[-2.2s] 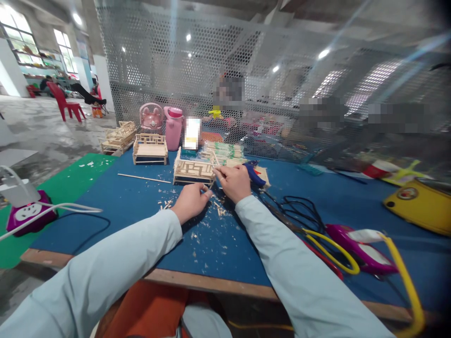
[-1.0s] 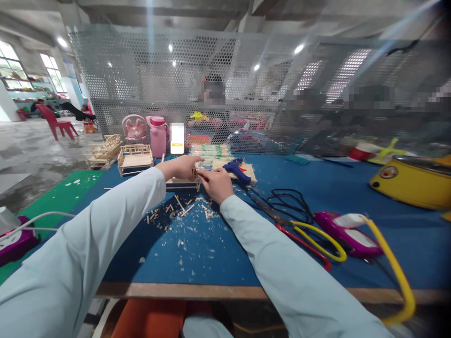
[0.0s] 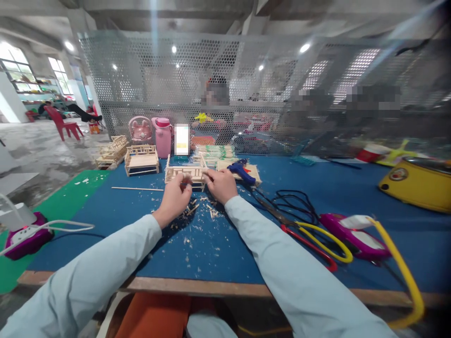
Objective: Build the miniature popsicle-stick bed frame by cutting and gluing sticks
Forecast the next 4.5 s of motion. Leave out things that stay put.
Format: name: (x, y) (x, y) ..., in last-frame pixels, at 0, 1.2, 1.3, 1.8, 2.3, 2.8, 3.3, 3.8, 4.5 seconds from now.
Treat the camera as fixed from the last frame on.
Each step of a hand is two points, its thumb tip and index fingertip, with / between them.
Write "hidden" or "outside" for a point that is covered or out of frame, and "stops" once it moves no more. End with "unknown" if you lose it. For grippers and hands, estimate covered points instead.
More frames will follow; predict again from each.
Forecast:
left hand: (189, 185)/(192, 180) (198, 198)/(200, 195) stops

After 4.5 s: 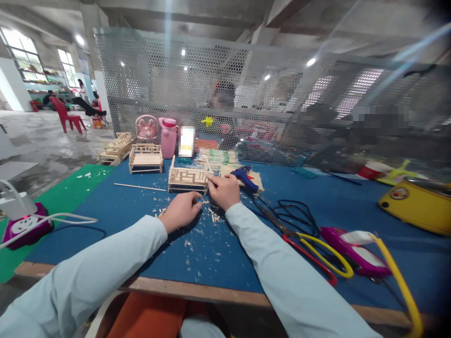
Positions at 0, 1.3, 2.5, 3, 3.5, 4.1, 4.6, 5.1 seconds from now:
blue-handled cutting pliers: hidden hidden hidden hidden hidden hidden (228, 203) (231, 179)
short wooden stick piece: hidden hidden hidden hidden (206, 186) (204, 191) (206, 191) (225, 211)
left hand: (200, 204)/(202, 199) (201, 204)/(202, 199) (201, 204)/(202, 200) (201, 204)/(202, 199) (201, 200)/(202, 196) (207, 194)/(204, 204) (207, 194)/(204, 204) (225, 210)/(225, 219)
right hand: (209, 181)/(204, 178) (210, 182)/(204, 178) (207, 181)/(204, 178) (209, 182)/(204, 178) (209, 179)/(206, 180) (211, 190)/(209, 189) (231, 214)/(240, 217) (241, 201)/(240, 203)

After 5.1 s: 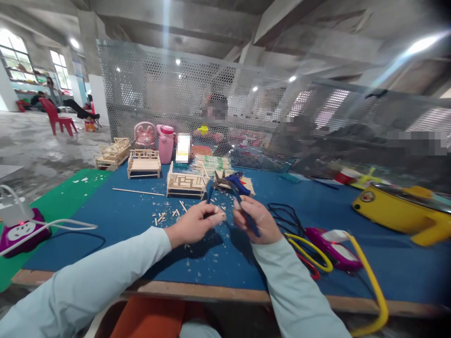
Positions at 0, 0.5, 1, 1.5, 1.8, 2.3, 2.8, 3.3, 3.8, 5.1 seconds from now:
blue-handled cutting pliers: (227, 185) (232, 190) (222, 203) (221, 205) (220, 209) (213, 208) (218, 203) (223, 217) hidden hidden
short wooden stick piece: (222, 214) (224, 213) (207, 195) (206, 197) (210, 203) (204, 198) (203, 196) (203, 199) (202, 199) (203, 183)
left hand: (223, 213)/(222, 222) (224, 213)/(224, 221) (213, 197)/(208, 205) (213, 200)/(209, 209) (212, 203)/(207, 216) (205, 198)/(194, 214) (204, 195)/(195, 213) (204, 203)/(199, 215) (202, 205)/(203, 214) (193, 185)/(199, 167)
right hand: (236, 205)/(235, 207) (230, 217)/(212, 194) (231, 220)/(216, 197) (231, 221)/(216, 201) (228, 222)/(213, 206) (218, 219)/(211, 204) (229, 216)/(224, 203) (238, 223)/(234, 218) (203, 199)/(203, 204) (204, 186)/(204, 188)

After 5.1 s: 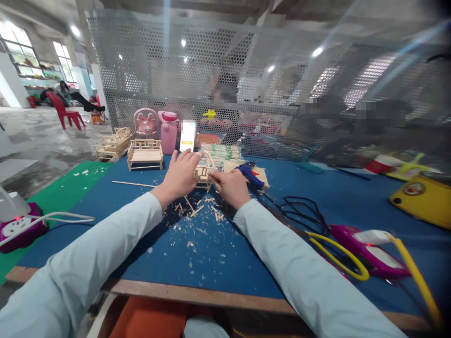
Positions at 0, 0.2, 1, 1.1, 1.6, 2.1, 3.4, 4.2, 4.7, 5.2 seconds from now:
blue-handled cutting pliers: hidden hidden hidden hidden hidden hidden hidden (227, 212) (232, 181) (233, 189)
short wooden stick piece: (209, 175) hidden hidden hidden hidden hidden (211, 193) (209, 199) (224, 211) (227, 217)
left hand: (198, 177)/(204, 157) (199, 180)/(208, 159) (205, 180)/(215, 154) (208, 179)/(215, 154) (209, 178)/(213, 155) (185, 167)/(198, 151) (212, 199)/(216, 199) (215, 195)/(210, 206) (226, 211)/(225, 218) (228, 216)/(221, 228)
right hand: (210, 178)/(210, 180) (211, 177)/(209, 177) (211, 178)/(208, 179) (211, 179)/(208, 179) (212, 180)/(206, 178) (212, 180)/(206, 178) (213, 192)/(210, 195) (235, 229)/(246, 226) (254, 192)/(252, 196) (238, 223)/(205, 190)

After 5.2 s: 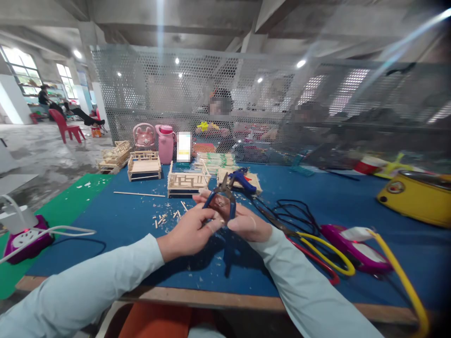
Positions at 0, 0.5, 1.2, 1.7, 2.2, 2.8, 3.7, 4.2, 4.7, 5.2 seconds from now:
blue-handled cutting pliers: (223, 193) (237, 182) (216, 199) (215, 200) (216, 202) (217, 203) (218, 204) (213, 208) (212, 207) (228, 208)
short wooden stick piece: (221, 221) (215, 205) (198, 193) (198, 194) (198, 195) (201, 196) (204, 200) (200, 201) (199, 201) (204, 208)
left hand: (221, 220)/(216, 231) (215, 206)/(217, 214) (201, 196)/(199, 205) (200, 198)/(197, 209) (201, 199)/(196, 211) (202, 200)/(197, 211) (208, 205)/(203, 212) (203, 201)/(193, 220) (200, 197)/(195, 212) (207, 213)/(195, 226)
right hand: (228, 224)/(200, 196) (235, 217)/(209, 184) (229, 217)/(207, 190) (230, 217)/(208, 192) (228, 219)/(206, 194) (229, 219)/(206, 193) (231, 218)/(209, 195) (217, 219)/(202, 201) (217, 219)/(199, 200) (231, 217)/(231, 199)

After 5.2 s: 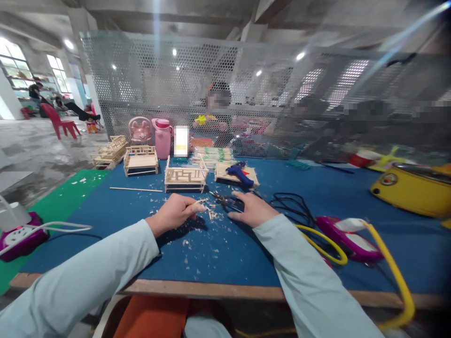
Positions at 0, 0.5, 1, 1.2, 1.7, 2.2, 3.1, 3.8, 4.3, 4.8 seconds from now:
short wooden stick piece: (202, 202) (207, 205) (204, 174) (204, 172) hidden hidden hidden hidden hidden (186, 197)
left hand: (204, 207)/(193, 220) (209, 212)/(195, 216) (193, 183)/(197, 161) (193, 182)/(203, 151) (197, 183)/(207, 155) (204, 181)/(208, 154) (179, 171)/(189, 151) (189, 208)/(195, 205) (190, 210)/(196, 207) (191, 204)/(193, 208)
right hand: (228, 210)/(229, 193) (213, 207)/(209, 209) (209, 176)/(210, 180) (208, 177)/(209, 180) (206, 179)/(206, 182) (204, 180)/(204, 183) (204, 182)/(200, 179) (203, 180)/(198, 177) (202, 180)/(198, 178) (190, 201)/(184, 203)

